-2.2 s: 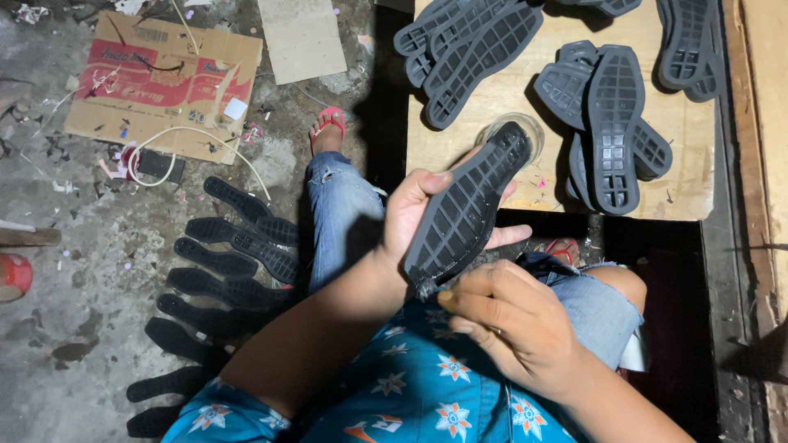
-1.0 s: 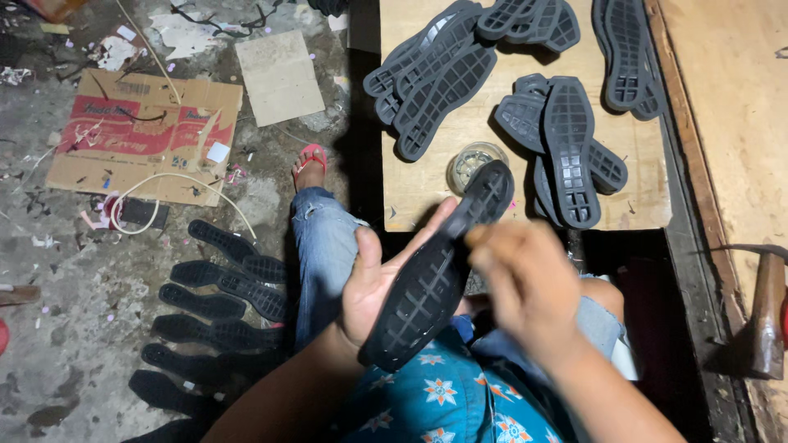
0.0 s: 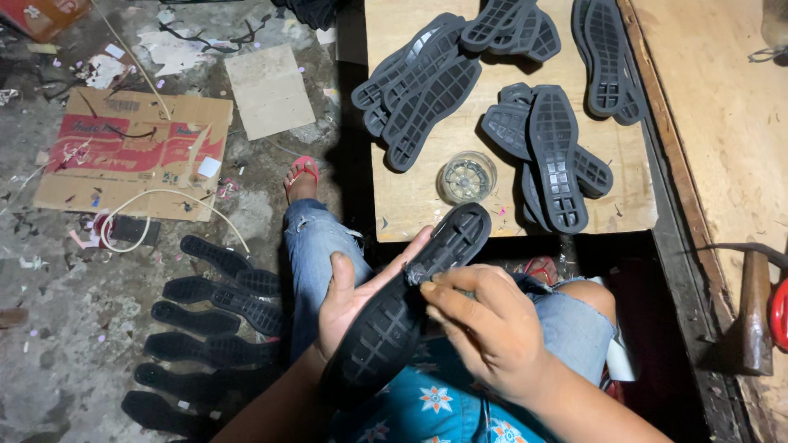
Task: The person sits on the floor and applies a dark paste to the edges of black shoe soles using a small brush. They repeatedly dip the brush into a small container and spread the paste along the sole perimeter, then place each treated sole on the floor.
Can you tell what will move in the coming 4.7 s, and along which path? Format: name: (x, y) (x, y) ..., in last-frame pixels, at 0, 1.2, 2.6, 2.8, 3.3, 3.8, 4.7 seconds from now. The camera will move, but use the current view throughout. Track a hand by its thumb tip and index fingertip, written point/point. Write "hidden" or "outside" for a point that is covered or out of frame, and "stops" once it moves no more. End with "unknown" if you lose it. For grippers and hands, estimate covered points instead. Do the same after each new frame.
small brush: (420, 278) (485, 232) (408, 305) (427, 259) (501, 257) (482, 248) (461, 250)
black shoe sole: (404, 305) (383, 304) (413, 233) (422, 251) (226, 289) (218, 421) outside
left hand: (329, 249)/(437, 233) (306, 254)/(419, 243) (337, 184)/(422, 159) (355, 197)/(434, 182) (199, 283)/(227, 258) (214, 398)/(209, 389) (243, 434)/(254, 414)
right hand: (447, 289)/(449, 274) (498, 258)/(496, 248) (426, 329)/(422, 320) (443, 271)/(439, 262) (526, 256)/(520, 249) (504, 245)/(497, 240) (476, 241)/(475, 241)

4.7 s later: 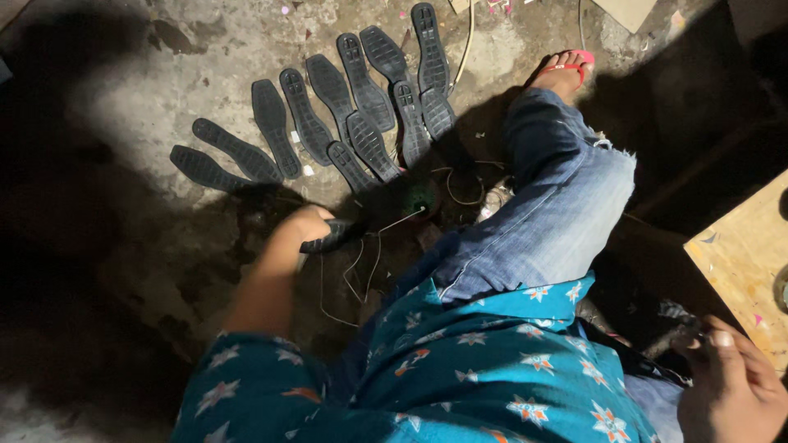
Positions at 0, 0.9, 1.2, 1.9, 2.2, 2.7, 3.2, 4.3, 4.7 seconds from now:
small brush: (685, 320) (677, 337) (665, 374) (630, 335) (616, 322) (618, 323) (626, 331) (774, 291) (776, 289)
black shoe sole: (326, 235) (358, 170) hidden hidden hidden hidden hidden hidden hidden
black shoe sole: outside outside outside outside outside outside (761, 326) (537, 280) (536, 263)
black shoe sole: outside outside outside outside outside outside (741, 341) hidden hidden
left hand: (337, 227)/(351, 219) (386, 184)/(373, 152) (519, 172)/(523, 141) outside outside outside (711, 296)/(701, 293) (511, 276)/(511, 205) (552, 151)/(579, 207)
right hand: (722, 336)/(708, 328) (713, 349)/(697, 335) (702, 384)/(678, 369) (654, 336)/(640, 322) (638, 328)/(625, 314) (640, 326)/(628, 313) (646, 340)/(636, 324) (773, 301)/(785, 292) (776, 301)/(787, 294)

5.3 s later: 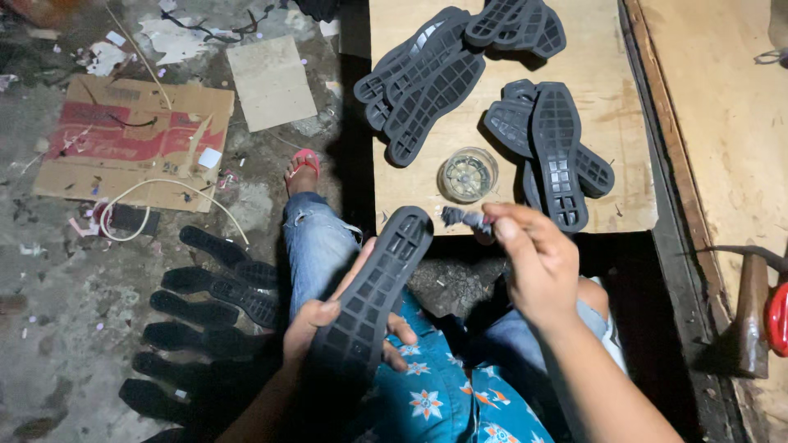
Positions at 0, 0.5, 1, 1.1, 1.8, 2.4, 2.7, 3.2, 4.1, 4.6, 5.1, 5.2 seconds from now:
small brush: (468, 219) (432, 259) (462, 237) (461, 241) (456, 247) (421, 295) (394, 285) (470, 174) (479, 185) (486, 188) (480, 206) (464, 235)
black shoe sole: (367, 308) (390, 315) (378, 310) (377, 308) (364, 304) (375, 297) (383, 300) (364, 305) (343, 283) (355, 282) (367, 269) (373, 262)
left hand: (332, 308)/(377, 246) (356, 330)/(399, 253) (348, 330)/(387, 250) (344, 325)/(384, 249) (315, 299)/(401, 255) (321, 297)/(399, 243) (338, 308)/(409, 243) (319, 295)/(390, 247) (299, 286)/(375, 248) (312, 285)/(381, 241) (325, 274)/(391, 212) (327, 270)/(395, 205)
right hand: (504, 225)/(491, 211) (460, 276)/(458, 256) (486, 251)/(483, 237) (489, 253)/(485, 239) (487, 258)/(479, 243) (450, 287)/(448, 273) (423, 292)/(422, 272) (478, 191)/(478, 183) (489, 182)/(490, 176) (497, 193)/(497, 184) (505, 206)/(494, 201) (500, 236)/(485, 228)

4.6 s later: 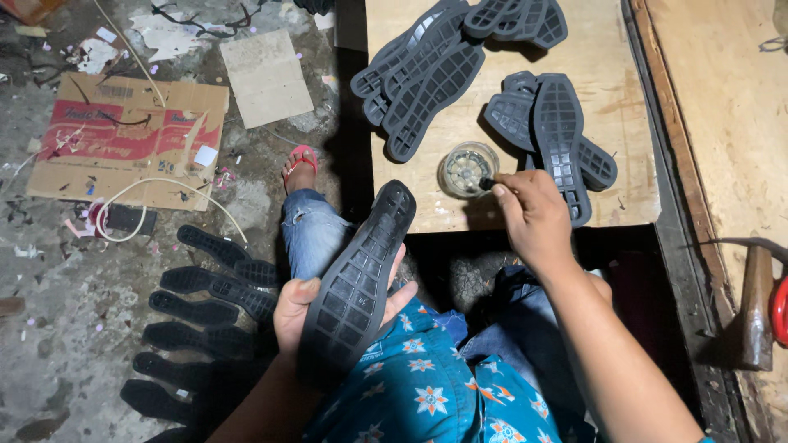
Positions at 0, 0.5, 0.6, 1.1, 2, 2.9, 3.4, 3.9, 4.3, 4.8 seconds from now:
small brush: (488, 183) (482, 202) (467, 233) (451, 250) (411, 317) (399, 308) (457, 226) (454, 229) (467, 225) (418, 267)
black shoe sole: (357, 283) (370, 269) (376, 262) (396, 259) (421, 215) (432, 239) (429, 261) (401, 283) (400, 290) (395, 294)
left hand: (314, 286)/(383, 239) (326, 275)/(392, 210) (329, 271)/(396, 203) (353, 270)/(420, 199) (380, 198)/(429, 143) (405, 210)/(452, 176) (360, 215)/(457, 203) (321, 224)/(440, 208) (326, 240)/(432, 222) (325, 245)/(430, 227)
right hand: (499, 189)/(499, 179) (507, 202)/(496, 196) (503, 233)/(487, 224) (482, 257)/(469, 245) (432, 339)/(434, 323) (423, 329)/(424, 308) (473, 242)/(472, 233) (474, 267)/(474, 245) (468, 259)/(470, 245) (450, 280)/(451, 268)

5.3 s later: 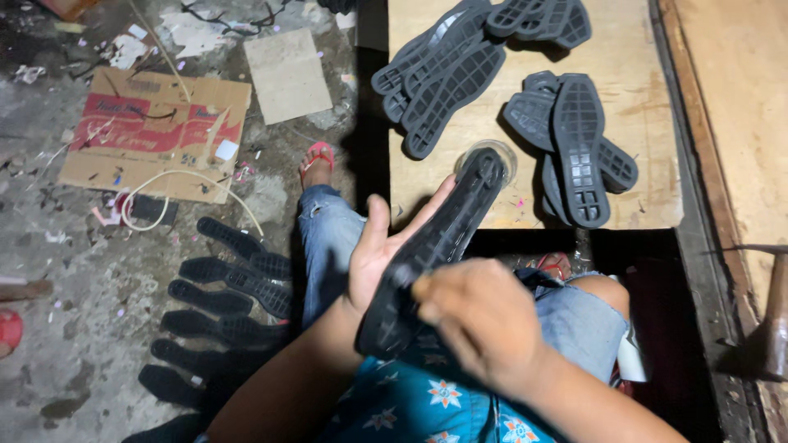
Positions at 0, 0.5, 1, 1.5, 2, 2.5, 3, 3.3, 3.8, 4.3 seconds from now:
small brush: (410, 282) (511, 189) (506, 205) (457, 241) (395, 306) (420, 283) (393, 305) (416, 307) (471, 227) (467, 234)
black shoe sole: (432, 250) (398, 273) (390, 274) (397, 275) (424, 228) (432, 223) (417, 205) (402, 201) (404, 250) (383, 290)
left hand: (371, 198)/(460, 186) (350, 241)/(436, 210) (332, 235)/(428, 214) (343, 225)/(438, 214) (359, 173)/(456, 163) (358, 168)/(455, 154) (353, 159)/(427, 138) (327, 157)/(407, 129) (321, 206)/(430, 190) (299, 257)/(411, 237)
right hand: (433, 307)/(434, 293) (540, 200)/(534, 188) (531, 223)/(526, 211) (470, 271)/(468, 257) (428, 311)/(423, 296) (444, 302)/(442, 290) (426, 340)/(417, 314) (435, 322)/(433, 302) (477, 259)/(474, 249) (501, 225)/(496, 217)

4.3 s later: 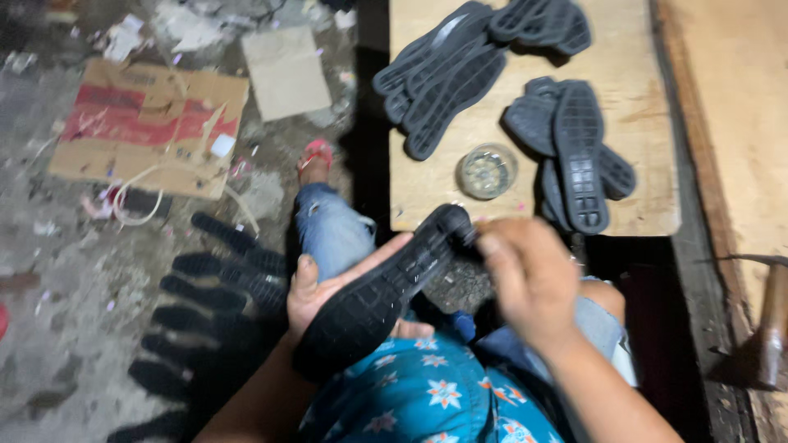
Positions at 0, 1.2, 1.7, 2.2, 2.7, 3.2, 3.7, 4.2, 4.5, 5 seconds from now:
small brush: (469, 237) (520, 266) (508, 272) (506, 274) (507, 271) (502, 273) (506, 270) (506, 277) (510, 278) (504, 186)
black shoe sole: (382, 293) (180, 418) (200, 414) (216, 407) (216, 407) (216, 407) (216, 407) (216, 407) hidden hidden
black shoe sole: hidden (336, 330) (336, 330) (336, 330) (336, 330) (336, 330) (336, 330) (336, 330) (336, 330) (364, 327)
left hand: (298, 258)/(411, 239) (181, 404)/(173, 393) (217, 409)/(211, 419) (213, 421)/(215, 431) outside outside outside outside (280, 416)/(267, 411) (316, 385)/(321, 337)
right hand: (504, 230)/(499, 221) (530, 247)/(520, 254) (512, 247)/(504, 258) (511, 253)/(505, 260) (510, 249)/(509, 255) (509, 256)/(505, 261) (513, 256)/(512, 258) (510, 261)/(508, 266) (525, 264)/(514, 265) (515, 187)/(515, 178)

